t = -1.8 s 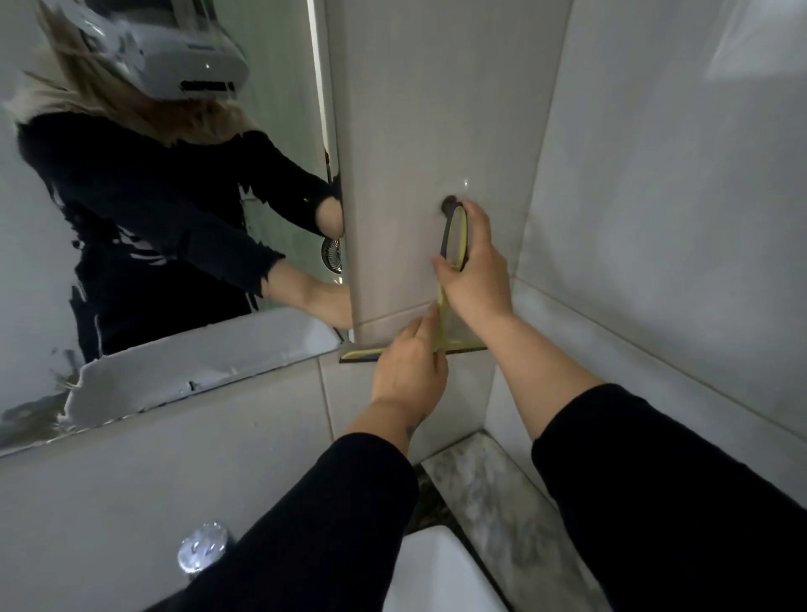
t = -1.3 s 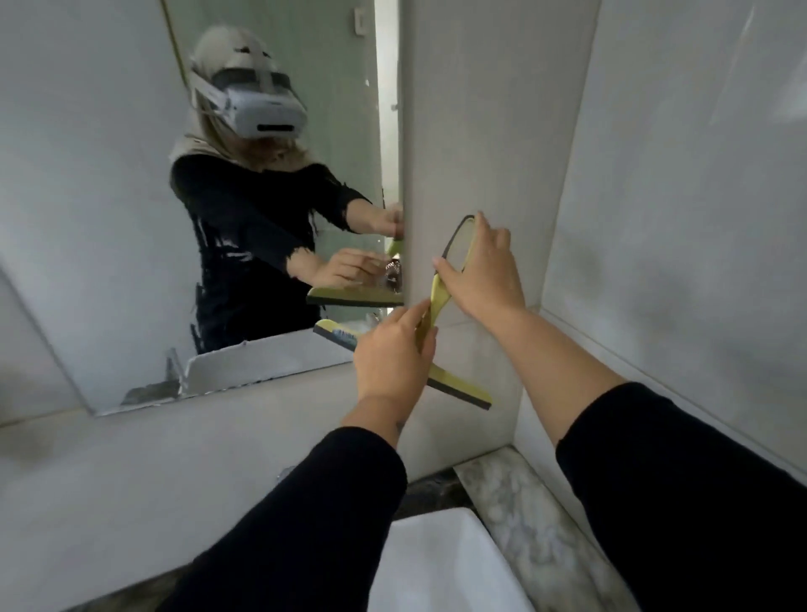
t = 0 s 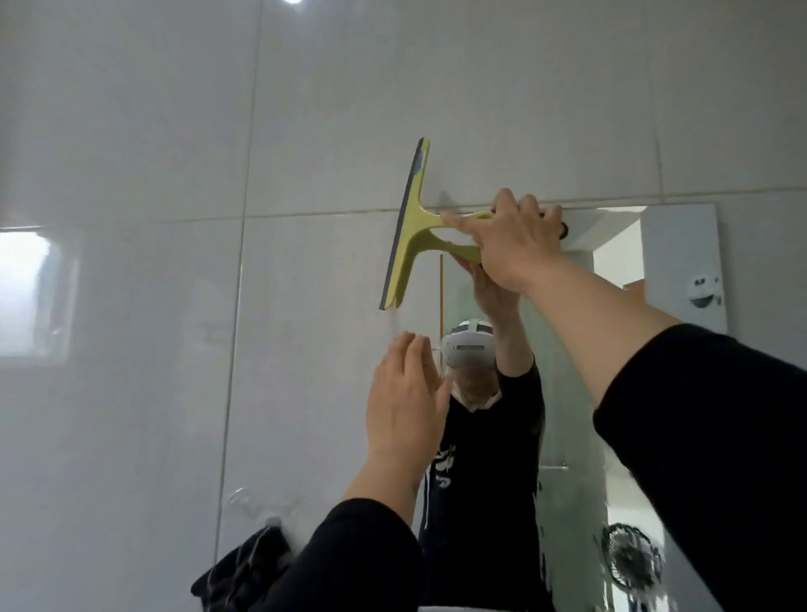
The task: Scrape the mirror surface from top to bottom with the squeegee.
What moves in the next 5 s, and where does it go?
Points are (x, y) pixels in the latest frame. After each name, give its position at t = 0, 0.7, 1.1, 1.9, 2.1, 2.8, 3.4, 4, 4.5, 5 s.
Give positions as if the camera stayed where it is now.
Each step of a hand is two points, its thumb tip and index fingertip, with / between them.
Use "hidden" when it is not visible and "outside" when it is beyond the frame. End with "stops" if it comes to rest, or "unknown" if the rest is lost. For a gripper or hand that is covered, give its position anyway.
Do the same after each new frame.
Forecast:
yellow squeegee: (435, 222) (506, 237) (640, 237) (598, 299) (536, 305) (539, 333) (681, 355) (533, 400) (516, 417) (690, 419)
left hand: (451, 374)/(418, 330) (469, 413)/(423, 346) (465, 413)/(420, 349) (472, 414)/(423, 349) (466, 405)/(412, 345) (479, 418)/(441, 357) (494, 433)/(448, 363) (446, 424)/(416, 360) (463, 452)/(430, 388) (515, 469)/(482, 402)
right hand: (484, 226)/(442, 202) (549, 243)/(508, 222) (692, 273)/(647, 230) (581, 333)/(602, 292) (520, 342)/(540, 299) (582, 366)/(546, 323) (703, 406)/(685, 354) (525, 456)/(528, 401) (568, 456)/(512, 405) (746, 466)/(695, 409)

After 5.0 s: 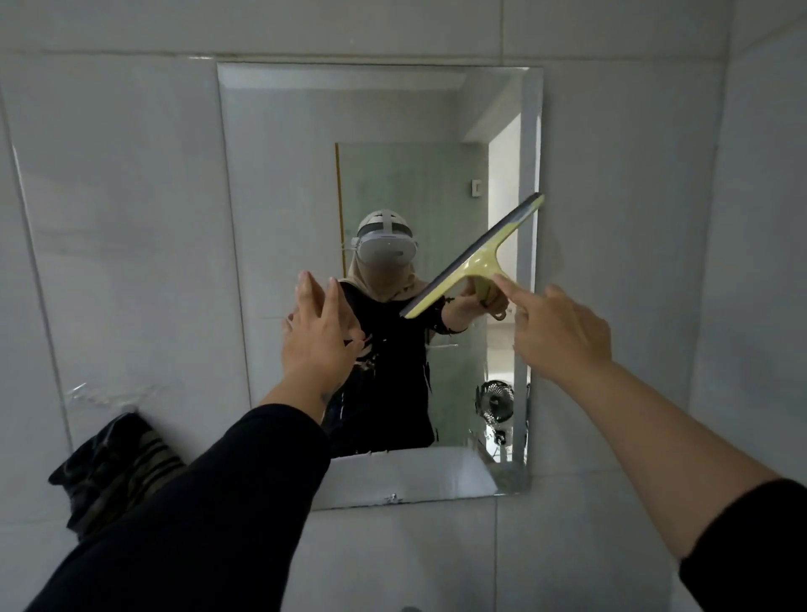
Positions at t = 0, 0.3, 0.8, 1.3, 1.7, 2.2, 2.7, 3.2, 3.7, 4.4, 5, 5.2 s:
yellow squeegee: (492, 271) (497, 297) (430, 330) (331, 348) (407, 351) (466, 370) (410, 417) (325, 448) (390, 440) (468, 464) (357, 504) (332, 515)
left hand: (359, 332)/(329, 276) (364, 338)/(332, 275) (321, 328)/(302, 281) (277, 354)/(260, 301) (298, 377)/(279, 310) (297, 379)/(279, 313) (303, 355)/(281, 312) (308, 375)/(282, 314) (322, 401)/(298, 346) (329, 438)/(310, 375) (318, 439)/(310, 378) (313, 438)/(308, 376)
right hand: (524, 303)/(497, 263) (502, 342)/(498, 293) (415, 370)/(429, 324) (361, 398)/(332, 344) (444, 384)/(408, 347) (470, 406)/(467, 373) (398, 451)/(408, 417) (341, 487)/(324, 441) (421, 474)/(390, 438) (477, 502)/(468, 464) (359, 541)/(355, 497) (341, 554)/(332, 504)

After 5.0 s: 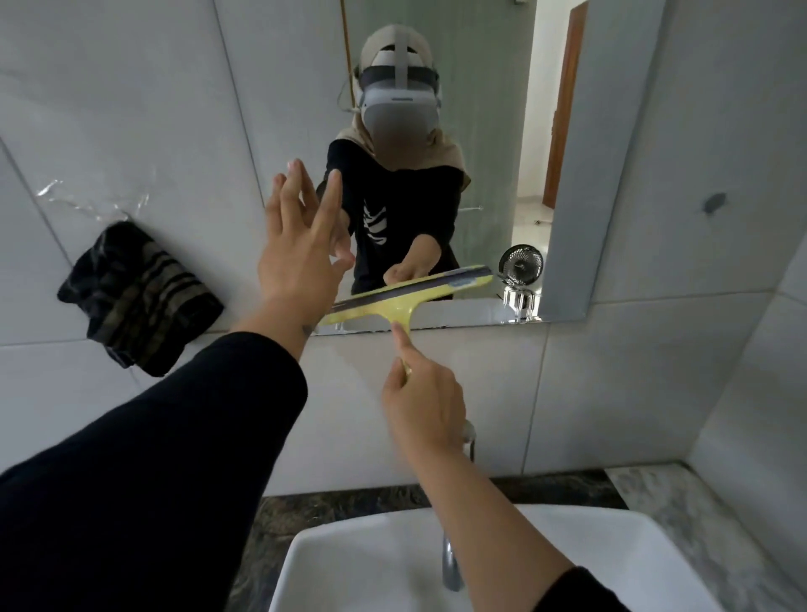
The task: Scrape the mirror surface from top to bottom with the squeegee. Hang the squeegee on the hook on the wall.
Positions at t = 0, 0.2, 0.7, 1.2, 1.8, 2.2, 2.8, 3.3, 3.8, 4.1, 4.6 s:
yellow squeegee: (400, 319) (368, 330) (452, 326) (558, 338) (592, 390) (695, 384) (709, 337) (722, 298) (706, 288) (705, 287) (727, 281)
left hand: (349, 253)/(333, 171) (343, 252)/(330, 169) (367, 273)/(358, 194) (426, 299)/(433, 232) (480, 334)/(485, 263) (619, 385)/(647, 347) (658, 376)/(684, 332) (693, 357)/(706, 285) (693, 366)/(694, 294) (653, 349)/(651, 298) (408, 322)/(406, 302)
right hand: (404, 354)/(397, 312) (385, 366)/(371, 319) (479, 356)/(450, 309) (558, 369)/(541, 332) (585, 414)/(580, 364) (655, 404)/(668, 349) (735, 298)/(793, 288) (691, 241)/(722, 208) (686, 240)/(713, 209) (687, 265)/(708, 223) (453, 302)/(451, 274)

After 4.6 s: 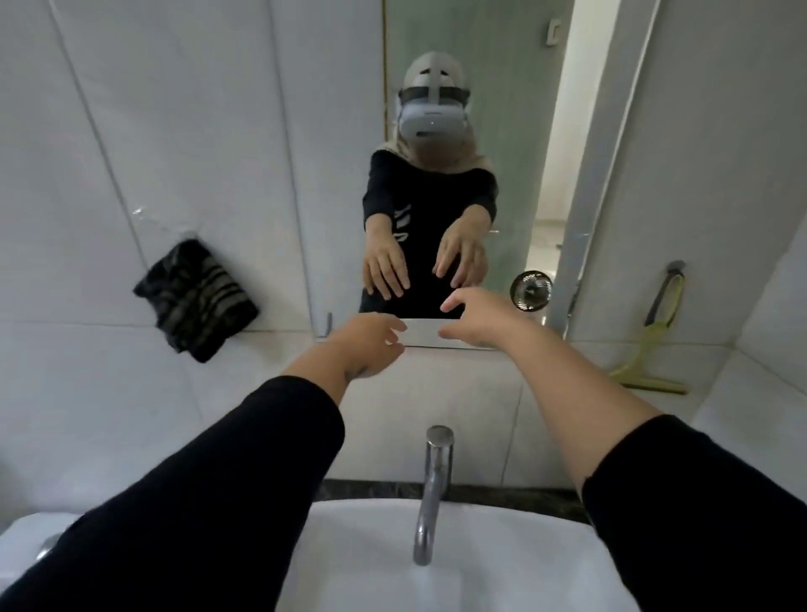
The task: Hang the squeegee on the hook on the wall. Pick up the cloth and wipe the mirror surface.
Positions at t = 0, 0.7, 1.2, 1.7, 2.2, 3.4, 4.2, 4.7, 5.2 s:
dark striped cloth: (195, 300) (220, 308) (221, 277) (308, 149) outside outside outside (317, 5) (466, 35)
left hand: (403, 342)/(404, 325) (181, 271)/(172, 244) (160, 230)/(166, 210) (237, 57)/(253, 24) (288, 16)/outside (336, 35)/outside (327, 34)/outside (303, 91)/(256, 40) (308, 99)/(271, 37)
right hand: (439, 330)/(442, 306) (203, 271)/(194, 241) (192, 220)/(176, 195) (257, 42)/outside outside outside outside outside outside

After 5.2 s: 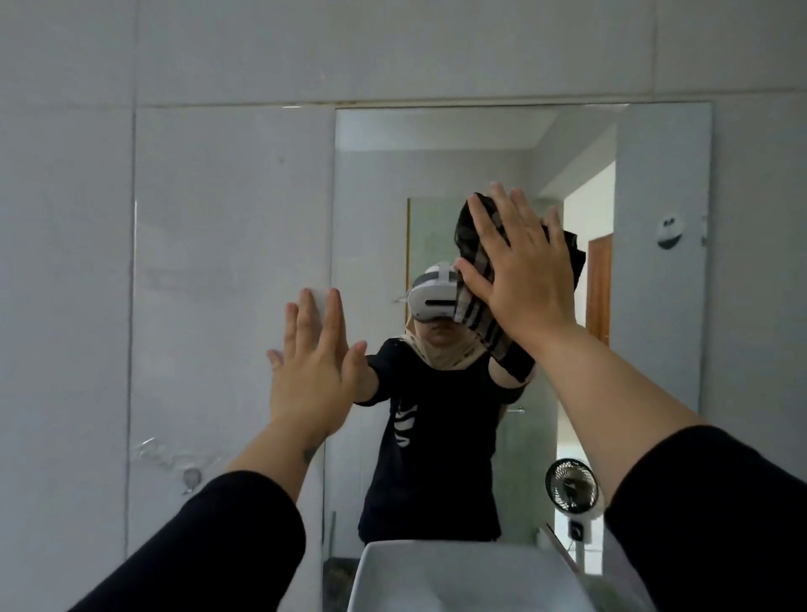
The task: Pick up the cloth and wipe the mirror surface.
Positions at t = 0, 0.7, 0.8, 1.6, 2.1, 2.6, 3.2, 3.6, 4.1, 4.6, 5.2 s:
dark striped cloth: (511, 280) (629, 330) (597, 325) (373, 378) (507, 400) (649, 452) (449, 414) (361, 509) (521, 547) outside outside
left hand: (358, 339)/(330, 289) (360, 341)/(332, 288) (361, 342)/(332, 289) (332, 419)/(300, 373) (338, 418)/(307, 371) (341, 422)/(308, 377) (329, 472)/(294, 427) (321, 553)/(285, 503) (333, 551)/(293, 498) (335, 553)/(294, 504) (307, 587)/(291, 535)
right hand: (463, 256)/(478, 197) (610, 278)/(659, 237) (570, 277)/(613, 233) (326, 367)/(325, 313) (459, 374)/(471, 320) (634, 404)/(686, 367) (397, 397)/(418, 343) (316, 500)/(316, 444) (473, 505)/(489, 454) (610, 581)/(650, 543) (379, 592)/(382, 538)

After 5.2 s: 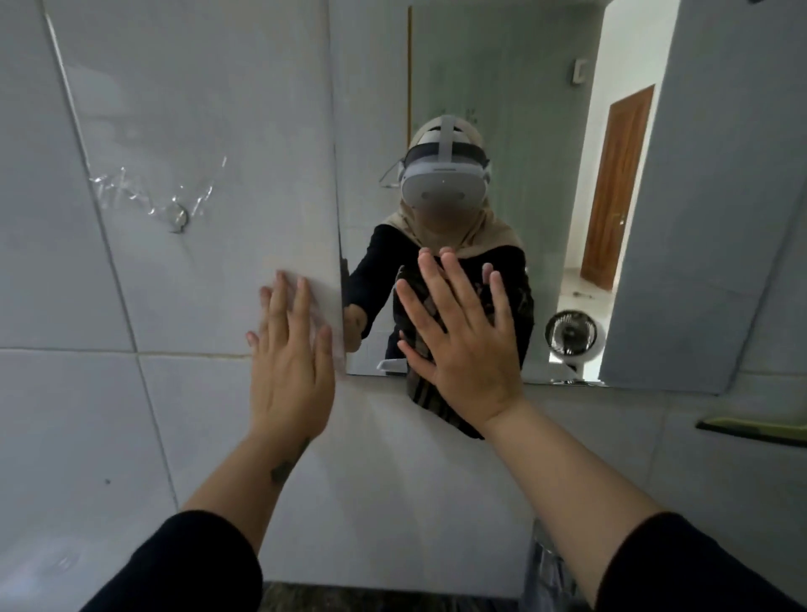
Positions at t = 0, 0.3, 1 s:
dark striped cloth: (454, 347) (354, 348) (166, 275)
left hand: (325, 322)/(300, 274) (258, 339)/(285, 320) (79, 209)/(90, 181)
right hand: (404, 327)/(406, 269) (306, 328)/(291, 281) (138, 208)/(147, 174)

